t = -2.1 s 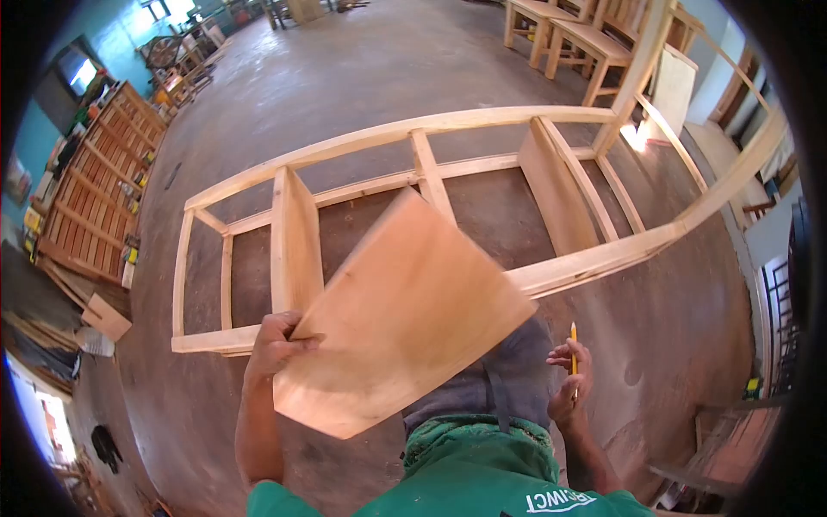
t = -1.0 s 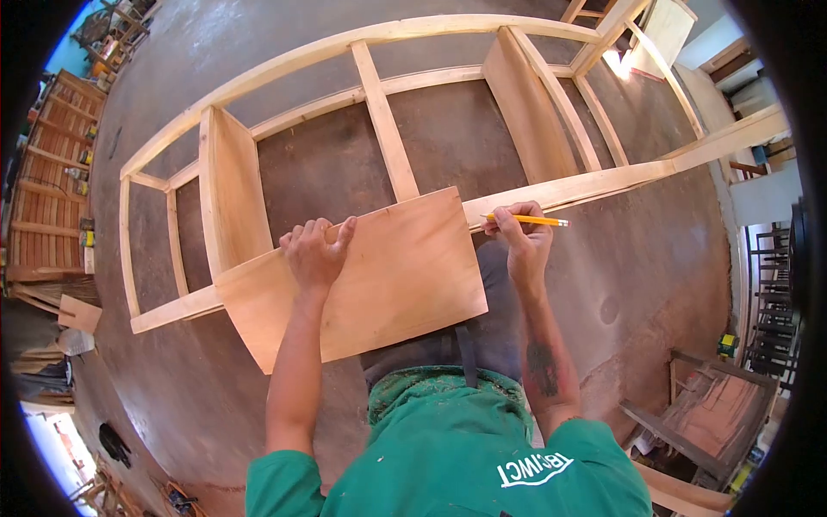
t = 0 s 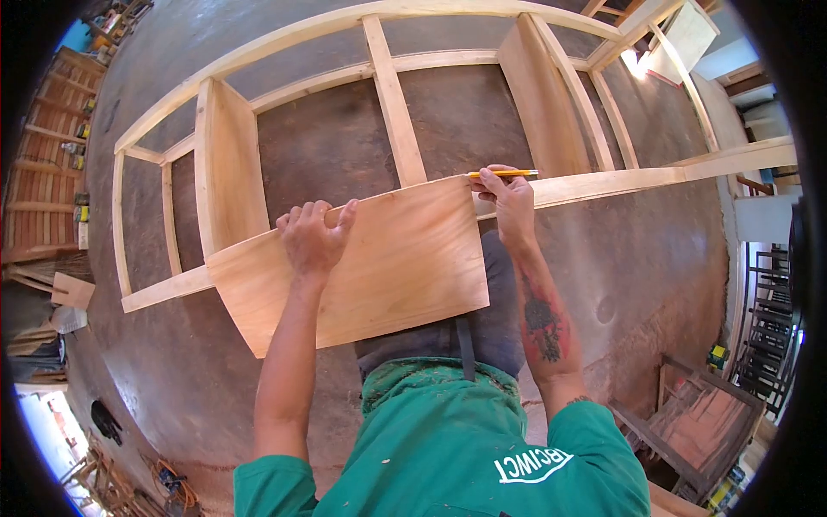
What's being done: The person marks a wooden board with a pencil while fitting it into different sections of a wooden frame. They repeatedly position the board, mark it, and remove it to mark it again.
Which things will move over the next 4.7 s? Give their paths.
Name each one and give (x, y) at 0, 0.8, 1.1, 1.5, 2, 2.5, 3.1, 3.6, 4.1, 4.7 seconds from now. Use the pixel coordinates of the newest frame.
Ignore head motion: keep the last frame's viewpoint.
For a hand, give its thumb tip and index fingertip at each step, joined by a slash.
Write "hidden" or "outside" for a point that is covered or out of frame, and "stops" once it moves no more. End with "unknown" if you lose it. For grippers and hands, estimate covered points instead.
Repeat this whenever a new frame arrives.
rectangular wooden board: (357, 269) (363, 266) (361, 262) (358, 260) (368, 264) (371, 267) (376, 264) (378, 264) (377, 263) hidden
yellow pencil: (504, 173) (521, 206) (506, 215) (514, 220) (530, 287) (521, 297) (512, 327) (503, 329) stops
right hand: (486, 169)/(485, 168) (504, 200)/(501, 197) (494, 196)/(496, 197) (506, 204)/(500, 203) (523, 286)/(518, 280) (507, 297)/(506, 292) (495, 318)/(502, 317) stops

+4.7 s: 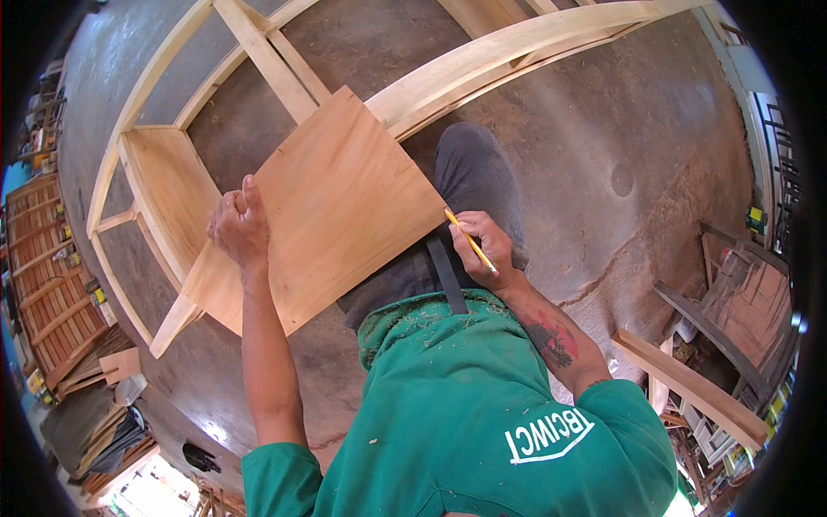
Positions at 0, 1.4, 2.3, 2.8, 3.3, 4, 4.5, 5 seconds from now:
yellow pencil: (470, 240) (487, 226) (482, 196) stops
right hand: (456, 229)/(463, 227) (472, 221)/(475, 212) (465, 201)/(463, 196) stops

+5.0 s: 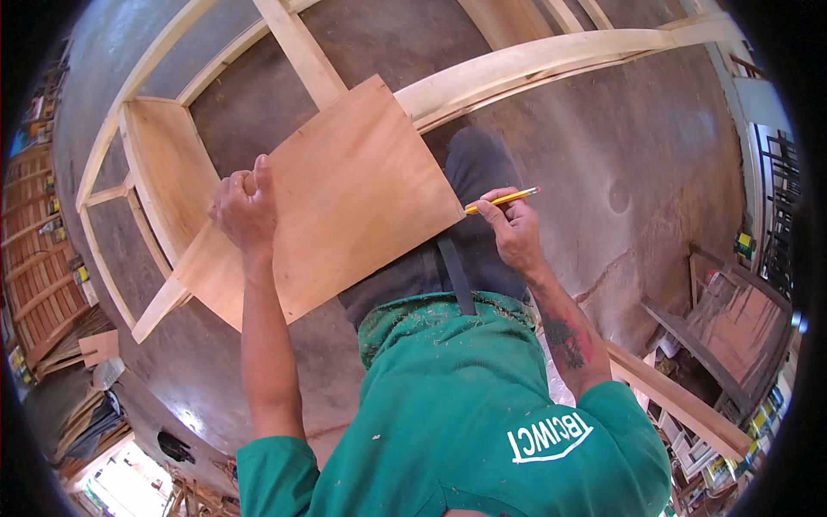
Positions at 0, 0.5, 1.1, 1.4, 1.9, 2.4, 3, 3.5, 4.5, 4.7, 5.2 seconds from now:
rectangular wooden board: (319, 207) (318, 209) (318, 206) (322, 208) (313, 207) (315, 208) (304, 198) (297, 184) (305, 186) (310, 182) (319, 194)
yellow pencil: (501, 200) (497, 196) (517, 216) (505, 205) (525, 186) outside (321, 19) (307, 26) (328, 7) outside (502, 147)
left hand: (266, 161)/(254, 180) (265, 161)/(251, 178) (265, 162)/(253, 180) (265, 161)/(254, 180) (263, 163)/(251, 182) (269, 155)/(256, 185) (261, 175)/(266, 188) (256, 169)/(265, 181) (256, 166)/(261, 178) (253, 161)/(256, 175) (240, 138)/(246, 157)
right hand: (483, 204)/(481, 202) (479, 202)/(477, 199) (503, 216)/(498, 216) (489, 208)/(486, 206) (506, 185)/(502, 185) outside (314, 12)/(309, 15) (304, 18)/(298, 19) (316, 2)/(311, 8) outside (486, 159)/(491, 154)

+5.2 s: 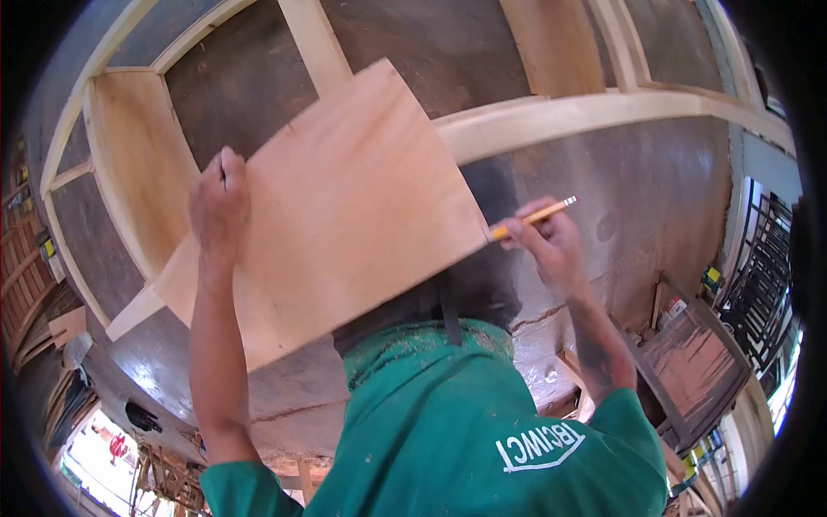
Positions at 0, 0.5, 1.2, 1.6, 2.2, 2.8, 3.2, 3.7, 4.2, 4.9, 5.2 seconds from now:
rectangular wooden board: (323, 226) (309, 225) (293, 246) (274, 224) (228, 219) (289, 248) (326, 227) stops
yellow pencil: (532, 218) (526, 210) (553, 239) (553, 279) (537, 272) (525, 288) (520, 307) (519, 293) stops
left hand: (231, 153)/(236, 170) (224, 151)/(228, 160) (279, 177)/(247, 177) (246, 172)/(206, 180) (132, 222)/(156, 229) (249, 304)/(254, 284) (313, 288)/(312, 266) stops
right hand: (514, 228)/(518, 220) (510, 214)/(510, 206) (534, 240)/(535, 231) (541, 278)/(540, 269) (525, 274)/(523, 264) (512, 289)/(513, 279) (506, 303)/(510, 295) (509, 288)/(511, 282) stops

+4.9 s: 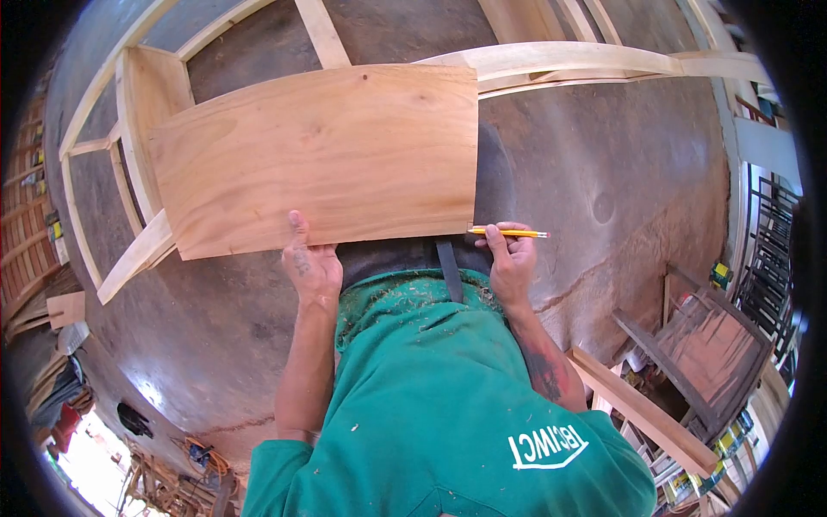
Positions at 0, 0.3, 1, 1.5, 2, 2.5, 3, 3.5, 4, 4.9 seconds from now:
rectangular wooden board: (314, 156) (315, 157) (315, 158) (278, 172) (57, 195) (322, 160) stops
yellow pencil: (508, 233) (507, 232) (507, 240) (532, 222) (516, 218) (590, 205) (527, 169) (525, 174) (523, 164) (521, 164)
left hand: (293, 211)/(298, 204) (292, 212)/(299, 203) (293, 215)/(302, 206) (245, 212)/(246, 207) (57, 276)/(52, 254) (328, 246)/(356, 220) (335, 235)/(355, 216) stops
right hand: (492, 227)/(498, 223) (493, 226)/(497, 222) (492, 237)/(499, 232) (517, 217)/(518, 215) (501, 214)/(504, 211) (584, 199)/(582, 195) (510, 169)/(513, 165) (507, 173)/(509, 169) (505, 166)/(508, 161) (503, 166)/(506, 166)

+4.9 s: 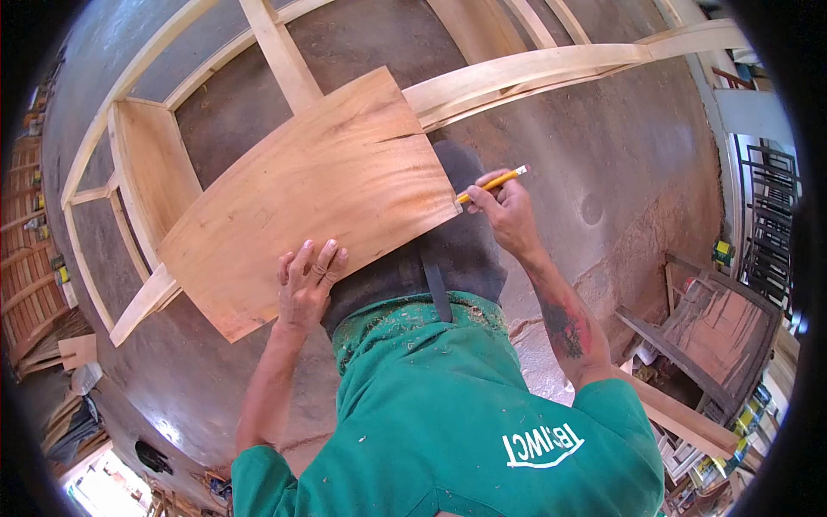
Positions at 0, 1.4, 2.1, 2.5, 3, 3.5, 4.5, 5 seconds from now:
rectangular wooden board: (310, 203) (172, 161) (298, 210) (293, 209) (284, 209) (285, 205) (176, 145) (281, 179)
yellow pencil: (491, 185) (498, 227) (505, 227) (517, 225) (511, 224) (520, 228) (527, 227) (540, 229)
left hand: (324, 272)/(343, 254) (102, 318)/(70, 201) (250, 257)/(242, 234) (265, 265)/(264, 258) (275, 296)/(275, 275) (289, 278)/(300, 249) (86, 288)/(52, 235) (264, 110)/(248, 126)
right hand: (473, 189)/(477, 189) (483, 229)/(485, 225) (492, 230)/(495, 226) (504, 225)/(505, 221) (498, 222)/(499, 217) (507, 226)/(507, 221) (513, 227)/(511, 224) (526, 227)/(527, 224)

